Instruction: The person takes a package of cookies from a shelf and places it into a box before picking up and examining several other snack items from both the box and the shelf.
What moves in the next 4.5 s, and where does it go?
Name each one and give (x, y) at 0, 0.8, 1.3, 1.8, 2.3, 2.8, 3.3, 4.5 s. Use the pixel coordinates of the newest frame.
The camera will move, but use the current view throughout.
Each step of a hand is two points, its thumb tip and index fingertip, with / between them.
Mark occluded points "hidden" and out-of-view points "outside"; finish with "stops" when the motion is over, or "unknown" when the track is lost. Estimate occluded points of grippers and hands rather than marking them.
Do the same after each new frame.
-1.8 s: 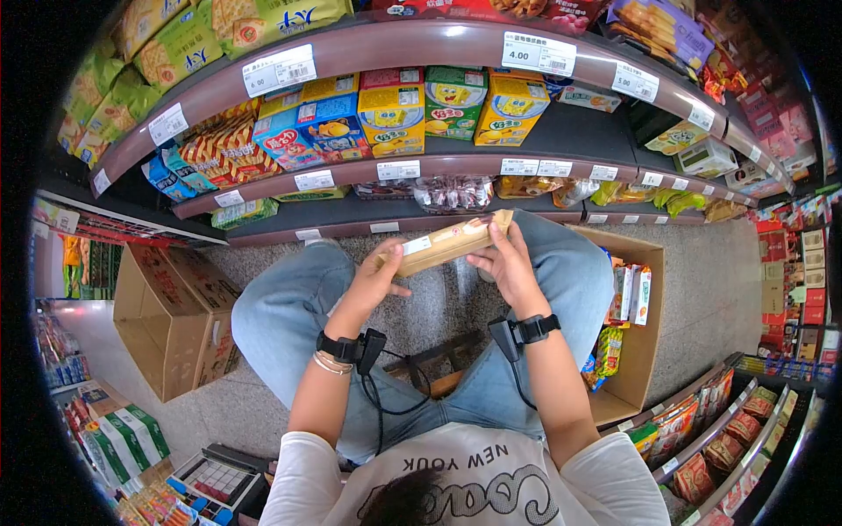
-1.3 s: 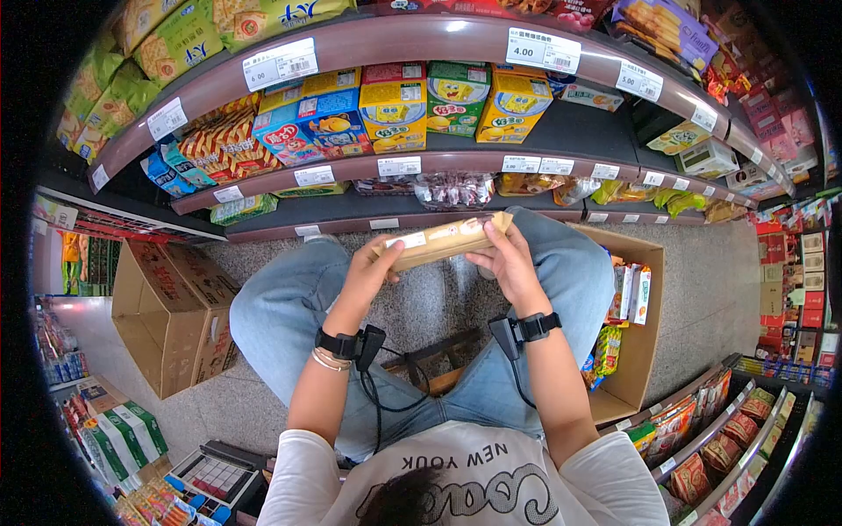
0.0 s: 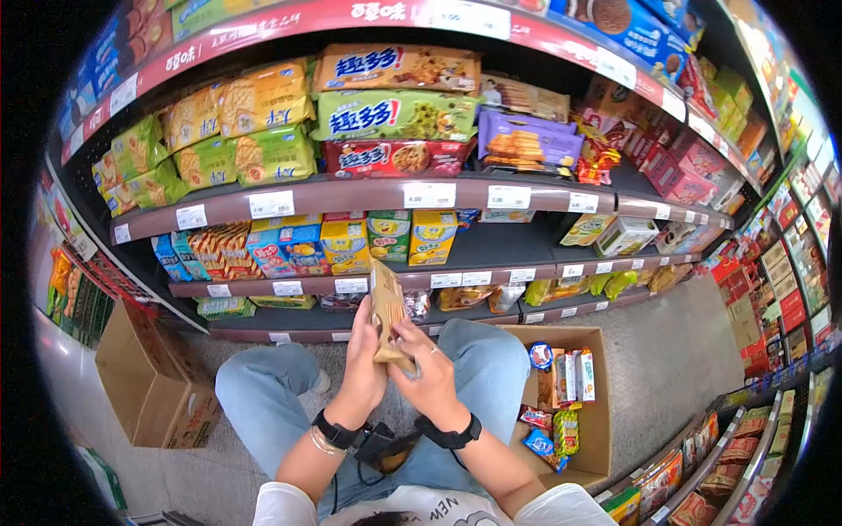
tan Franzzi cookie package: (388, 313) (535, 218) (570, 111) (544, 109) (535, 117) (537, 116) (533, 106) (535, 106)
left hand: (376, 328)/(372, 299) (515, 209)/(509, 197) (551, 97)/(533, 66) (525, 99)/(513, 85) (515, 116)/(513, 90) (544, 161)/(545, 125) (536, 154)/(535, 117) (529, 140)/(537, 112)
right hand: (391, 361)/(401, 342) (592, 231)/(600, 212) (594, 126)/(627, 106) (558, 121)/(603, 97) (552, 132)/(588, 102) (552, 130)/(587, 102) (551, 113)/(574, 93) (555, 120)/(574, 101)

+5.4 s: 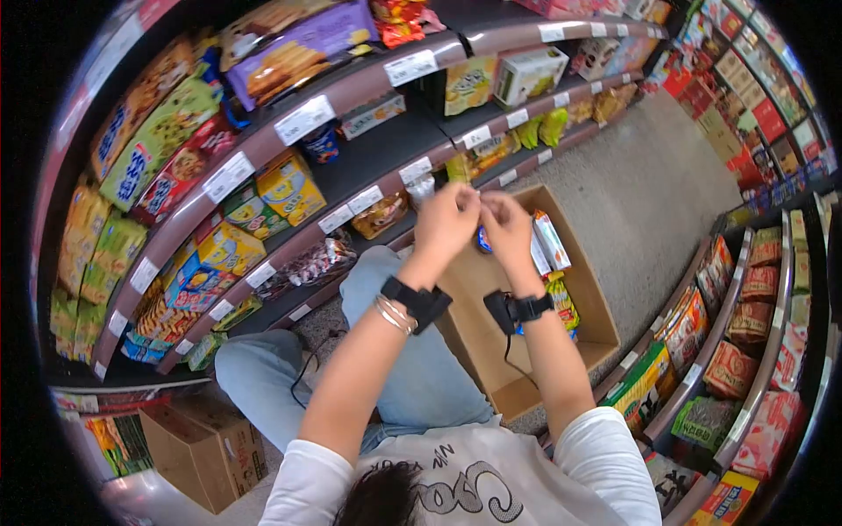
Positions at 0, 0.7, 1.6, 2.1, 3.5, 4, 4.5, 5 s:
white and orange fruit biscuit pack: (551, 241) (551, 241) (539, 261) (477, 279) (458, 263) (444, 240) (461, 244) (460, 239)
left hand: (474, 199)/(470, 197) (512, 260)/(507, 259) (501, 265)/(497, 264) (442, 235)/(448, 248) (435, 247)/(418, 232) (443, 253)/(436, 239) (440, 254)/(435, 230) (435, 244)/(448, 237)
right hand: (479, 207)/(481, 200) (546, 273)/(568, 273) (551, 285)/(559, 278) (522, 308)/(517, 286) (486, 273)/(495, 271) (438, 270)/(443, 251) (498, 232)/(514, 224) (450, 257)/(476, 224)

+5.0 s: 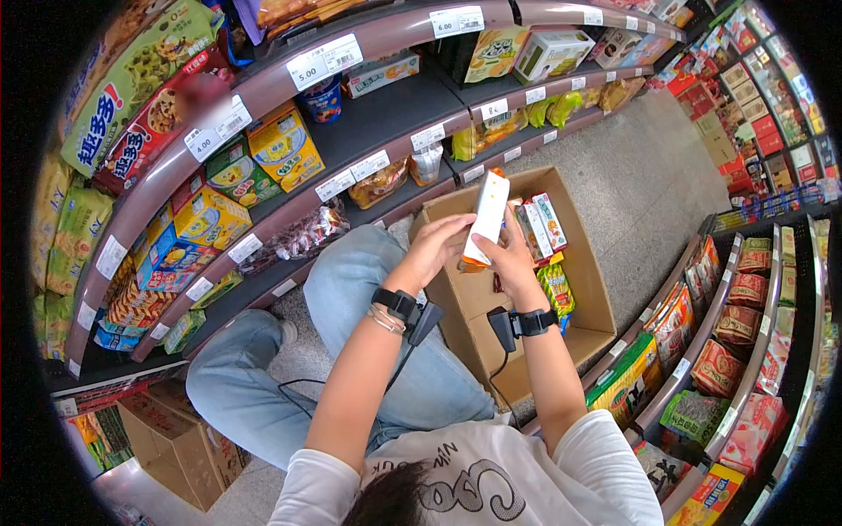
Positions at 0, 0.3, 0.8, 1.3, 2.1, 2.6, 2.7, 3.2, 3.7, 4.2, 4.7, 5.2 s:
white and orange fruit biscuit pack: (485, 218) (466, 231) (468, 219) (435, 155) (395, 102) (396, 95) (396, 93) (394, 86) stops
white and red fruit biscuit pack: (534, 230) (534, 230) hidden hidden hidden hidden hidden hidden (541, 224) (537, 226) (536, 257) (501, 266)
left hand: (463, 223)/(474, 215) (446, 206)/(437, 200) (438, 202)/(426, 193) (405, 158)/(390, 153) (373, 108)/(362, 109) (372, 103)/(355, 97) (370, 106)/(352, 103) (487, 171)/(487, 168) (495, 232)/(494, 229) (492, 230)/(490, 228) (490, 232)/(483, 235) (469, 231)/(472, 238)
right hand: (477, 238)/(502, 204) (482, 255)/(483, 220) (520, 230)/(519, 211) (468, 156)/(479, 136) (422, 87)/(431, 67) (423, 92)/(431, 63) (428, 90)/(438, 66) (497, 179)/(496, 175) (542, 252)/(557, 254) (532, 254)/(545, 253) (561, 276)/(559, 270) (545, 274)/(534, 268)

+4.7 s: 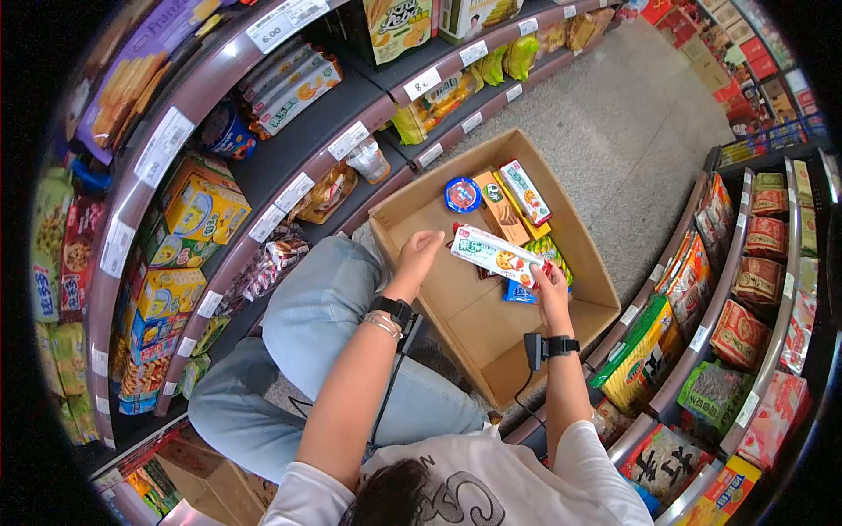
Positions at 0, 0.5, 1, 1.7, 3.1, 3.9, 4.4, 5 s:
white and red fruit biscuit pack: (497, 255) (441, 286) (419, 289) (372, 252) (413, 267) (407, 257) (393, 247) (354, 233)
left hand: (439, 233)/(436, 236) (397, 251)/(410, 253) (376, 257)/(387, 249) (375, 260)/(381, 244) (360, 246)/(370, 245) (366, 246)/(366, 236) (363, 246)/(348, 232) (365, 250)/(359, 230)
right hand: (537, 267)/(535, 259) (505, 281)/(493, 272) (474, 293)/(475, 275) (380, 301)/(382, 275) (475, 240)/(466, 236) (451, 278)/(457, 237) (423, 274)/(441, 250) (376, 283)/(374, 260)

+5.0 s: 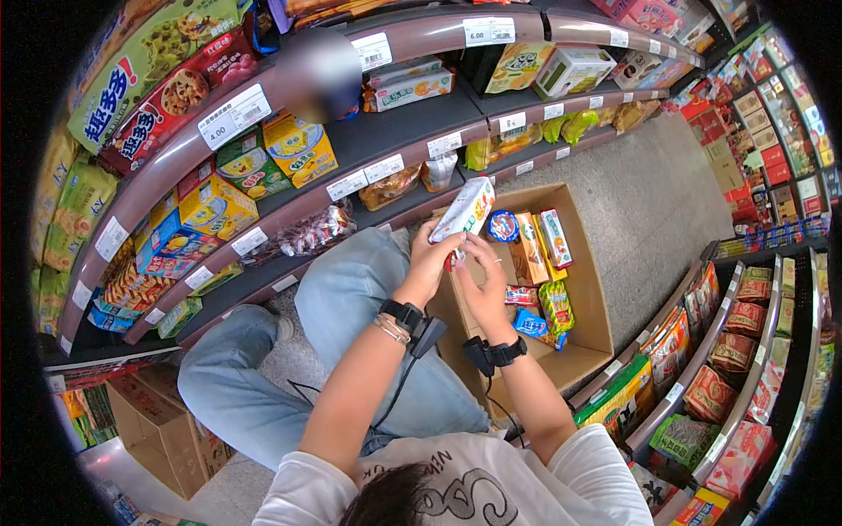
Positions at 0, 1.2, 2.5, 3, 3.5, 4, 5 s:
white and red fruit biscuit pack: (463, 214) (432, 138) (431, 105) (419, 103) stops
white and red fruit biscuit pack: (555, 238) (555, 238) (555, 238) (555, 238) (555, 238) (556, 238) (542, 266)
left hand: (461, 232)/(450, 218) (420, 151)/(392, 142) (407, 125)/(387, 107) (404, 125)/(384, 107) (500, 186)/(498, 178) (524, 218)/(523, 217) (523, 234)/(511, 238)
right hand: (461, 263)/(469, 242) (480, 130)/(481, 128) (457, 109)/(473, 97) (458, 111)/(461, 92) (517, 224)/(514, 223) (555, 256)/(573, 260) (561, 298)/(580, 276)

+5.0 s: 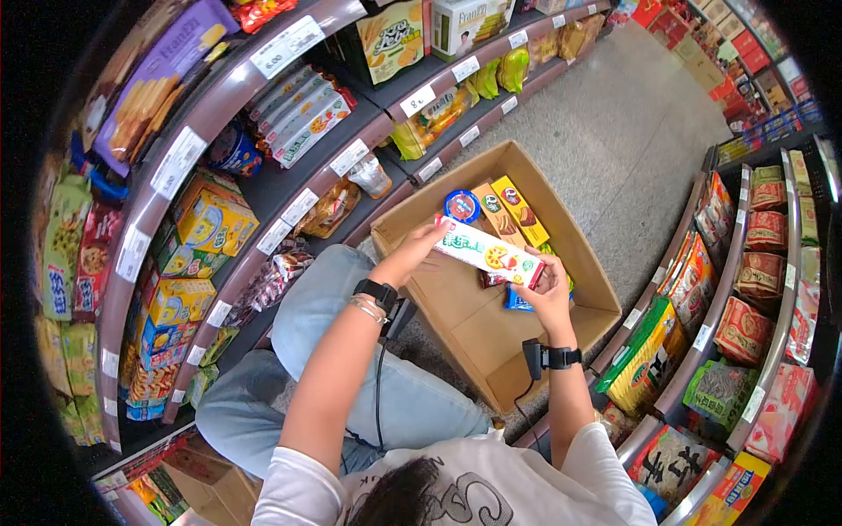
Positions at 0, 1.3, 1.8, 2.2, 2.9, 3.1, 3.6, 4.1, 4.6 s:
white and red fruit biscuit pack: (488, 252) (418, 279) (349, 332) (248, 353) (222, 363) (212, 359) (202, 348) (204, 349) (206, 363)
left hand: (449, 228)/(446, 231) (365, 243)/(383, 242) (278, 315)/(299, 298) (205, 351)/(221, 338) (201, 375)/(213, 365) (190, 375)/(201, 366) (182, 364)/(194, 357) (180, 360)/(193, 348) (182, 358)/(190, 348)
right hand: (515, 287)/(532, 255) (500, 268)/(467, 267) (462, 300)/(419, 278) (287, 320)/(277, 314) (226, 319)/(233, 329) (217, 309)/(224, 323) (199, 304)/(210, 313) (201, 299)/(207, 315) (199, 328)/(208, 341)

